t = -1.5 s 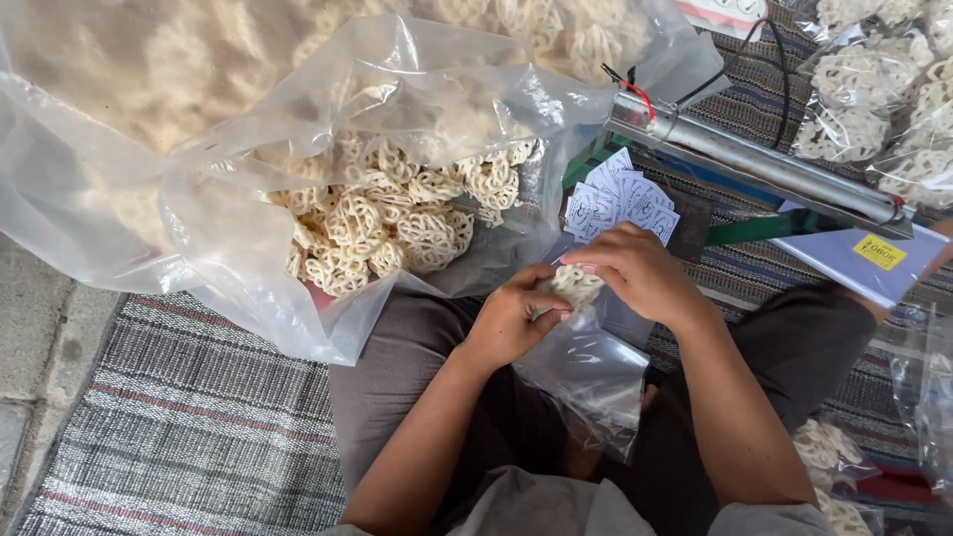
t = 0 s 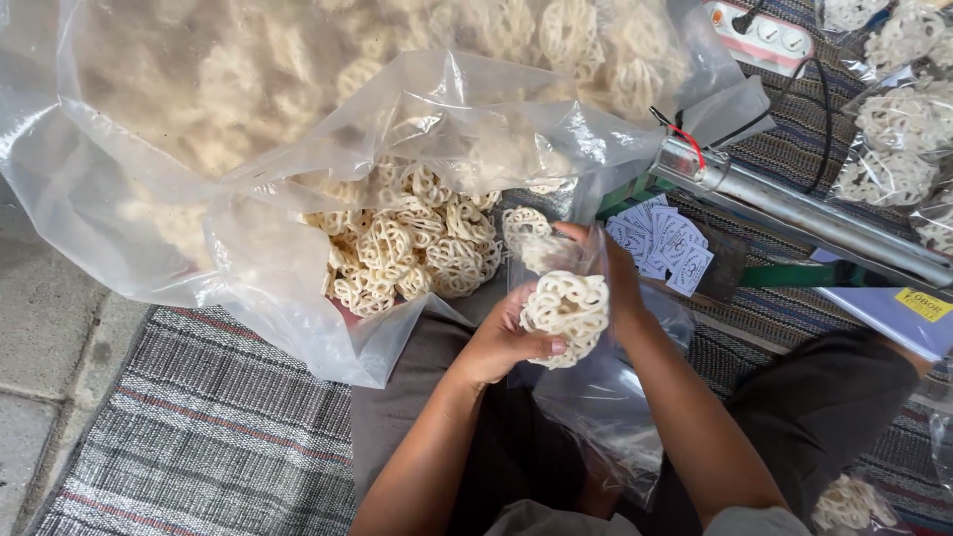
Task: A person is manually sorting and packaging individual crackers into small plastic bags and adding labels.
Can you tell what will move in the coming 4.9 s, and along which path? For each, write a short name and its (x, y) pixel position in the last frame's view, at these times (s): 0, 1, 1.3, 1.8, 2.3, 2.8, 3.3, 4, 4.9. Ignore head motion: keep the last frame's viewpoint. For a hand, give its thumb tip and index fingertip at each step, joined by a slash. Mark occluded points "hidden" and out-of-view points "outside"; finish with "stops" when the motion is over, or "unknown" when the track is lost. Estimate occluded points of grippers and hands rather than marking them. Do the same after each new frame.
small clear plastic cracker bag: (560, 298) (673, 441) (689, 448) (697, 450) (801, 512) (764, 479) (747, 402) (799, 326) (809, 310)
round white lattice cracker: (566, 313) (643, 456) (654, 459) (694, 459) (801, 509) (762, 478) (745, 399) (798, 331) (807, 314)
round white lattice cracker: (530, 235) (701, 424) (722, 435) (695, 441) (801, 499) (765, 470) (747, 390) (809, 314) (821, 296)
left hand: (560, 351)/(559, 293) (648, 471)/(666, 389) (666, 467)/(680, 396) (697, 503)/(685, 380) (770, 515)/(788, 519) (737, 441)/(756, 412) (726, 397)/(759, 398) (778, 250)/(774, 248) (796, 227)/(780, 230)
right hand: (545, 272)/(554, 232) (707, 418)/(707, 414) (734, 431)/(737, 429) (827, 462)/(851, 397) outside (830, 469)/(835, 473) (768, 419)/(774, 413) (895, 295)/(886, 314) (908, 276)/(897, 286)

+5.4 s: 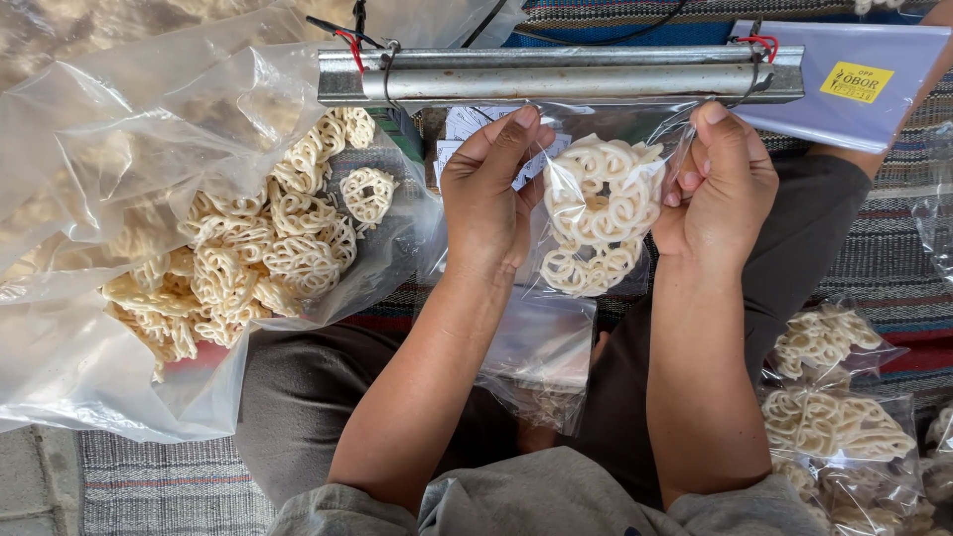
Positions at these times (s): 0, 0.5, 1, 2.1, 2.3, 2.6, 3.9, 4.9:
small clear plastic cracker bag: (602, 205) (556, 209) (522, 215) (513, 307) (484, 361) (475, 448) outside outside
round white lattice cracker: (602, 210) (555, 214) (522, 218) hidden hidden hidden hidden hidden
round white lattice cracker: (603, 185) (554, 191) (522, 195) hidden hidden hidden hidden hidden
left hand: (525, 114)/(531, 119) (472, 121)/(479, 121) (439, 120)/(447, 123) (510, 339)/(513, 335) (424, 396)/(446, 390) (411, 464)/(436, 438) outside/(528, 524) outside
right hand: (714, 110)/(707, 125) (663, 116)/(658, 131) (623, 122)/(620, 133) (513, 327)/(536, 289) (546, 332)/(525, 328) (515, 415)/(496, 399) (581, 522)/(605, 511) outside

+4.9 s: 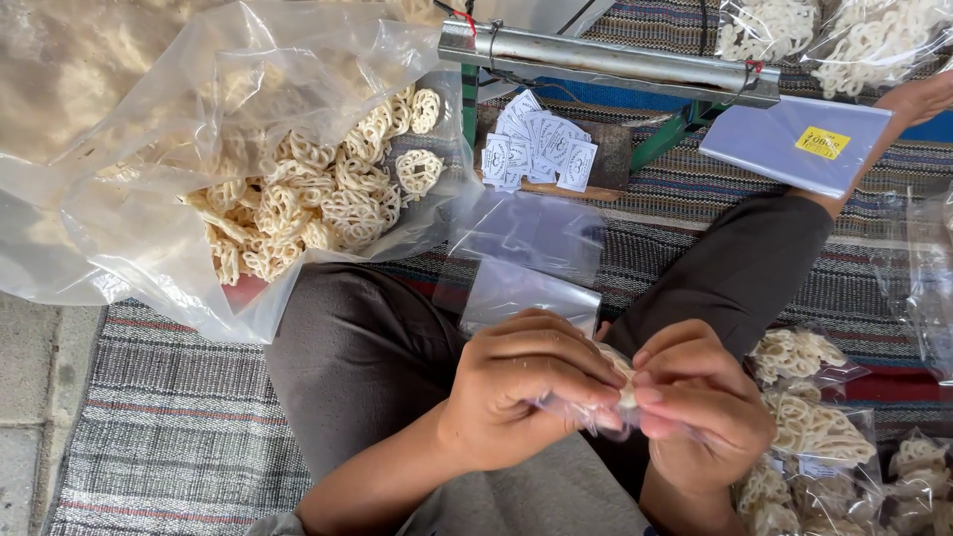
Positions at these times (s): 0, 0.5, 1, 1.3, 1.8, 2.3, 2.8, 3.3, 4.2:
small clear plastic cracker bag: (610, 387) (615, 424) (617, 432) (635, 427) (625, 435) (589, 346) (592, 262) (549, 208) (552, 186)
round white lattice cracker: hidden hidden hidden hidden hidden hidden hidden (553, 211) (553, 186)
round white lattice cracker: hidden hidden hidden hidden hidden hidden hidden (555, 187) (554, 160)
left hand: (614, 421)/(611, 407) (622, 527)/(626, 531) (605, 519)/(608, 532) (605, 504)/(610, 474) (597, 517)/(589, 528) (549, 348)/(575, 325) (544, 283)/(553, 267) (508, 121)/(509, 127) (498, 90)/(503, 100)

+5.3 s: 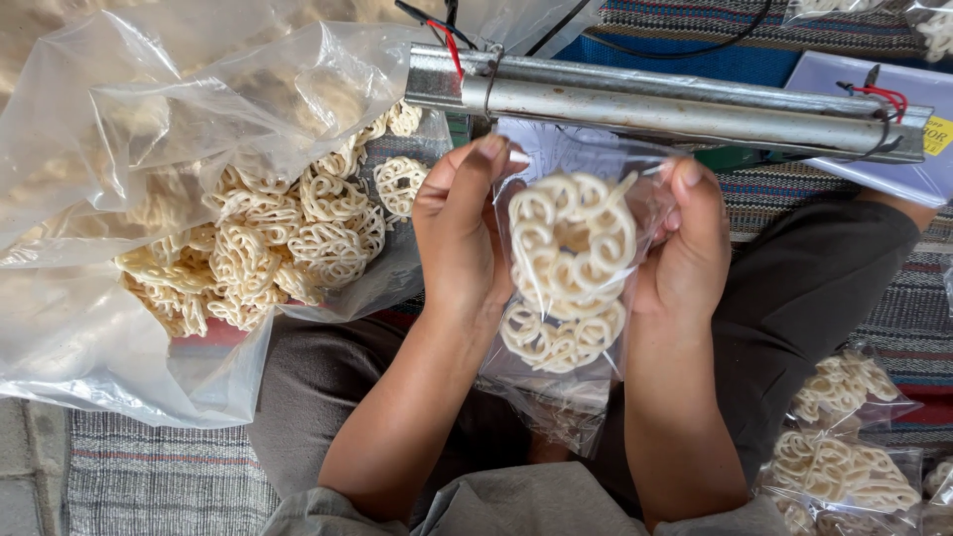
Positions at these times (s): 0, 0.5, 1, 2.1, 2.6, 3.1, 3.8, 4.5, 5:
small clear plastic cracker bag: (569, 261) (581, 414) (557, 443) (579, 454) (579, 456) (582, 468) outside hidden hidden
left hand: (493, 147)/(501, 161) (573, 397)/(570, 394) (570, 443)/(563, 399) (583, 434)/(582, 431) (591, 438)/(582, 435) (587, 453)/(584, 450) outside outside/(663, 497) (539, 364)/(529, 308)
right hand: (685, 172)/(672, 178) (589, 404)/(599, 382) (574, 451)/(578, 448) (592, 439)/(593, 440) (590, 433)/(593, 430) (588, 440)/(597, 438) outside unknown

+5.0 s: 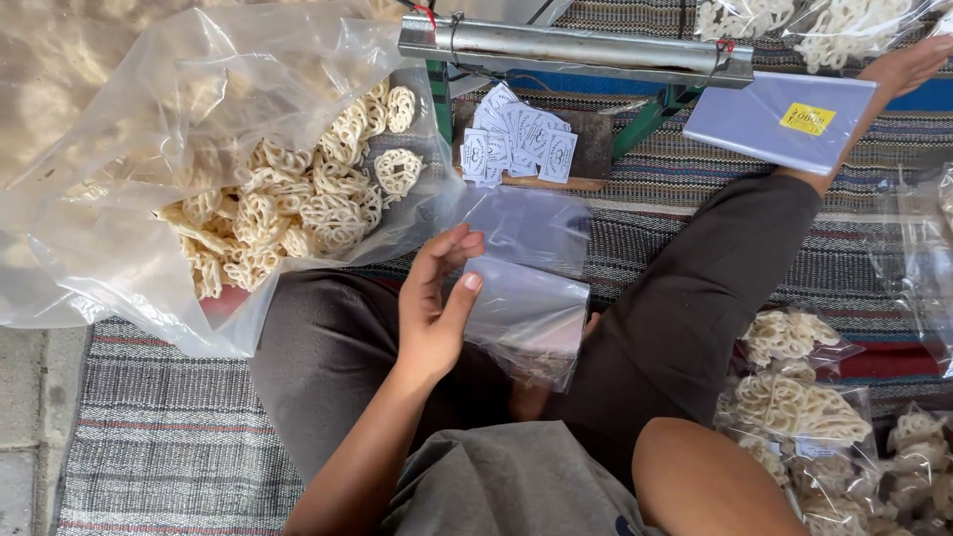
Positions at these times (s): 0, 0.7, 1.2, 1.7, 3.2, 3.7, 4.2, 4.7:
small clear plastic cracker bag: (524, 316) (525, 317) (444, 317) (410, 285) (412, 284) (359, 234) (316, 220) (412, 272)
round white lattice cracker: hidden hidden hidden hidden (457, 269) (412, 282) (386, 259) (442, 300)
round white lattice cracker: (396, 171) (396, 171) (396, 171) (396, 171) (396, 171) (396, 171) (400, 195) (494, 189)
left hand: (479, 273)/(470, 229) (490, 273)/(506, 256) (457, 261)/(471, 267) (443, 271)/(438, 274) (443, 255)/(445, 250) (403, 303)/(413, 248) (382, 285)/(376, 201) (431, 327)/(454, 252)

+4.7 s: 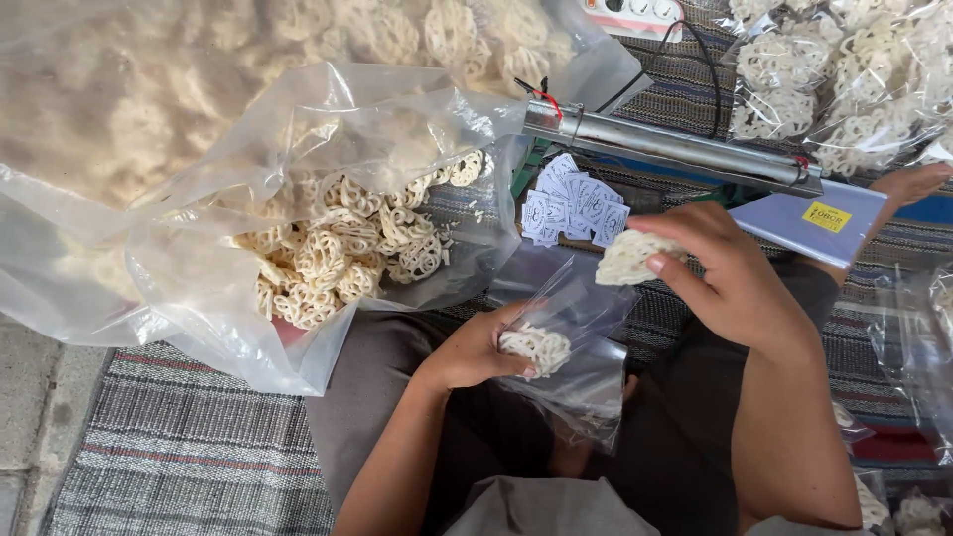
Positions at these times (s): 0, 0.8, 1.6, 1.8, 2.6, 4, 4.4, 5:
small clear plastic cracker bag: (554, 328) (544, 362) (532, 351) (528, 318) (539, 333) (552, 328) (546, 337) (542, 322)
round white lattice cracker: (535, 350) (535, 387) (515, 390) (513, 360) (522, 375) (532, 360) (525, 366) (527, 353)
round white lattice cracker: (634, 258) (554, 356) (534, 360) (531, 320) (540, 337) (544, 336) (537, 346) (536, 328)
white lattice cracker piece: hidden hidden (406, 234) (453, 232) (460, 239) (574, 295) (549, 325) (542, 306)
left hand: (524, 377)/(547, 304) (537, 380)/(554, 318) (488, 350)/(516, 330) (488, 333)/(523, 289) (510, 361)/(538, 308) (551, 355)/(553, 301) (542, 360)/(557, 309) (534, 341)/(544, 293)
right hand: (651, 271)/(628, 231) (557, 274)/(531, 282) (412, 241)/(420, 216) (467, 236)/(467, 214) (468, 246)/(459, 225) (588, 303)/(581, 279) (603, 265)/(598, 251) (618, 238)/(624, 235)

